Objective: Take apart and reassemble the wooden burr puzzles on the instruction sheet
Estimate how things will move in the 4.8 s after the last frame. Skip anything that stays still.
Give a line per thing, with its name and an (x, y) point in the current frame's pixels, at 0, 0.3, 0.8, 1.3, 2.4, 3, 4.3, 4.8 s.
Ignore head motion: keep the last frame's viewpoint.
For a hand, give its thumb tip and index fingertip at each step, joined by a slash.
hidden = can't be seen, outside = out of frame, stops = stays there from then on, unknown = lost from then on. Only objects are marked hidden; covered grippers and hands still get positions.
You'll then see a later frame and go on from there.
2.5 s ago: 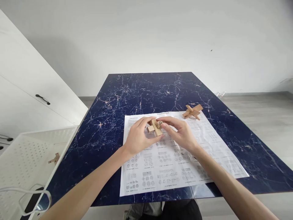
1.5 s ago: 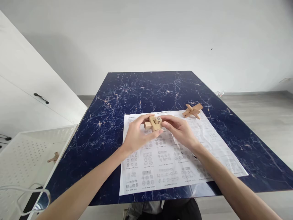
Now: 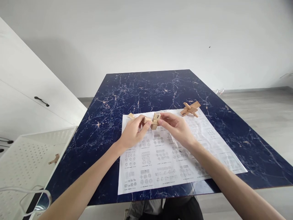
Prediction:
pale notched wooden puzzle block: (148, 120) (151, 124) (154, 130) (156, 139) (137, 123) (128, 126) hidden hidden
pale notched wooden puzzle block: (156, 120) (158, 127) (157, 127) hidden (156, 126) (156, 127) (147, 123) (139, 120)
left hand: (151, 121)/(147, 127) (155, 126)/(147, 132) (158, 134)/(150, 138) (156, 137)/(151, 142) (133, 115)/(130, 124) (127, 118)/(122, 125) (151, 128)/(153, 118) (146, 121)/(144, 115)
right hand: (158, 120)/(157, 118) (159, 120)/(158, 123) (155, 122)/(160, 127) (152, 124)/(160, 130) (159, 116)/(162, 122) (158, 118)/(159, 123) (158, 123)/(155, 119) (158, 124)/(155, 120)

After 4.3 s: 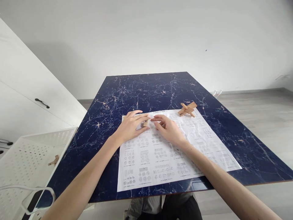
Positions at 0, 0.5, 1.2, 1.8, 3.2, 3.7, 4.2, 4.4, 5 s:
pale notched wooden puzzle block: (146, 123) (138, 120) (135, 120) hidden (130, 116) stops
brown flat slotted puzzle plank: (190, 113) (190, 113) (190, 113) (186, 110) (151, 127) stops
brown flat slotted puzzle plank: (184, 106) (184, 106) hidden hidden (147, 124) (144, 122) stops
brown flat slotted puzzle plank: (191, 106) (191, 106) (191, 106) hidden (157, 126) (153, 123) stops
left hand: (149, 128)/(151, 119) (145, 121)/(142, 116) (138, 121)/(137, 118) (137, 120)/(139, 114) (158, 141)/(153, 113) (157, 136)/(150, 112) (157, 138)/(152, 113) stops
right hand: (156, 123)/(154, 119) (156, 123)/(153, 120) (173, 112)/(172, 108) (180, 112)/(187, 101) (152, 128)/(152, 113) (155, 119)/(157, 128) (156, 121)/(161, 132) stops

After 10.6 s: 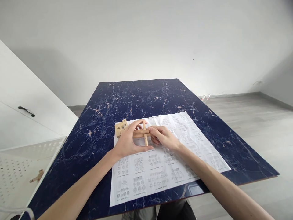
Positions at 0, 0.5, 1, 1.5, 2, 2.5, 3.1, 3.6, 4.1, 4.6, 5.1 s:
brown flat slotted puzzle plank: (145, 134) (146, 134) (145, 133) (143, 133) (143, 134) (143, 133) (142, 133) (146, 129) (149, 122) (148, 126) (145, 129)
brown flat slotted puzzle plank: (140, 131) (139, 131) (138, 131) (136, 127) (137, 128) (137, 127) (136, 128) (140, 121) (144, 115) (144, 118) (140, 121)
brown flat slotted puzzle plank: (148, 133) (149, 132) (149, 130) (147, 125) (147, 127) (147, 127) (146, 126) (149, 122) (151, 117) (153, 119) (150, 120)
left hand: (153, 149)/(146, 120) (153, 148)/(146, 120) (152, 150)/(145, 120) (150, 141)/(142, 119) (151, 141)/(143, 121) (150, 140)/(144, 125) (150, 140)/(143, 122) (149, 138)/(142, 117) (142, 126)/(143, 137) (143, 127)/(143, 138) (144, 140)/(141, 116)
right hand: (148, 127)/(155, 139) (149, 127)/(156, 139) (148, 128)/(153, 140) (146, 133)/(141, 130) (148, 133)/(147, 137) (147, 133)/(145, 136) (147, 133)/(151, 142) (148, 130)/(148, 135) (151, 125)/(150, 132) (149, 129)/(147, 134) (147, 130)/(147, 133)

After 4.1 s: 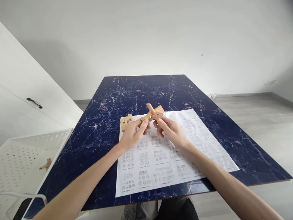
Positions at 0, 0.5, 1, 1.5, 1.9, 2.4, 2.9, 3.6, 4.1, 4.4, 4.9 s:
brown flat slotted puzzle plank: (156, 117) (155, 120) (152, 123) (149, 129) (152, 132) (152, 132) (150, 131) (145, 125) (150, 129) (151, 130) (153, 130)
brown flat slotted puzzle plank: (151, 109) (151, 112) (147, 115) (143, 122) (147, 125) (148, 123) (145, 122) (163, 106) hidden hidden hidden
brown flat slotted puzzle plank: (157, 111) (160, 114) (157, 115) (154, 122) (156, 125) (155, 123) (155, 122) (147, 118) (149, 123) (150, 124) (155, 119)
left hand: (149, 120)/(149, 131) (150, 121)/(149, 133) (151, 134)/(148, 110) (156, 138)/(149, 128) (157, 141)/(153, 120) (159, 142)/(151, 130) (156, 137)/(150, 127) (152, 128)/(148, 115) (157, 138)/(148, 115) (158, 139)/(151, 118) (164, 149)/(156, 117)
right hand: (158, 119)/(156, 127) (156, 124)/(153, 128) (154, 124)/(153, 128) (152, 129)/(152, 133) (157, 126)/(156, 128) (158, 124)/(156, 127) (152, 131)/(152, 127) (163, 115)/(162, 113) (154, 124)/(157, 124) (156, 124)/(155, 124) (159, 120)/(160, 124)

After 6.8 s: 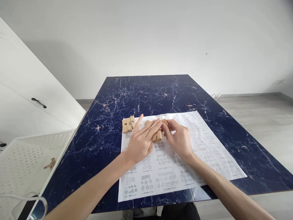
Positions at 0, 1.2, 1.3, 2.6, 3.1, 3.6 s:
brown flat slotted puzzle plank: (157, 135) (153, 127) (153, 127) (143, 126) stops
brown flat slotted puzzle plank: (164, 123) (157, 123) (157, 123) (149, 122) stops
left hand: (155, 136)/(166, 122) (147, 129)/(146, 120) (146, 129)/(147, 117) (152, 129)/(149, 118) stops

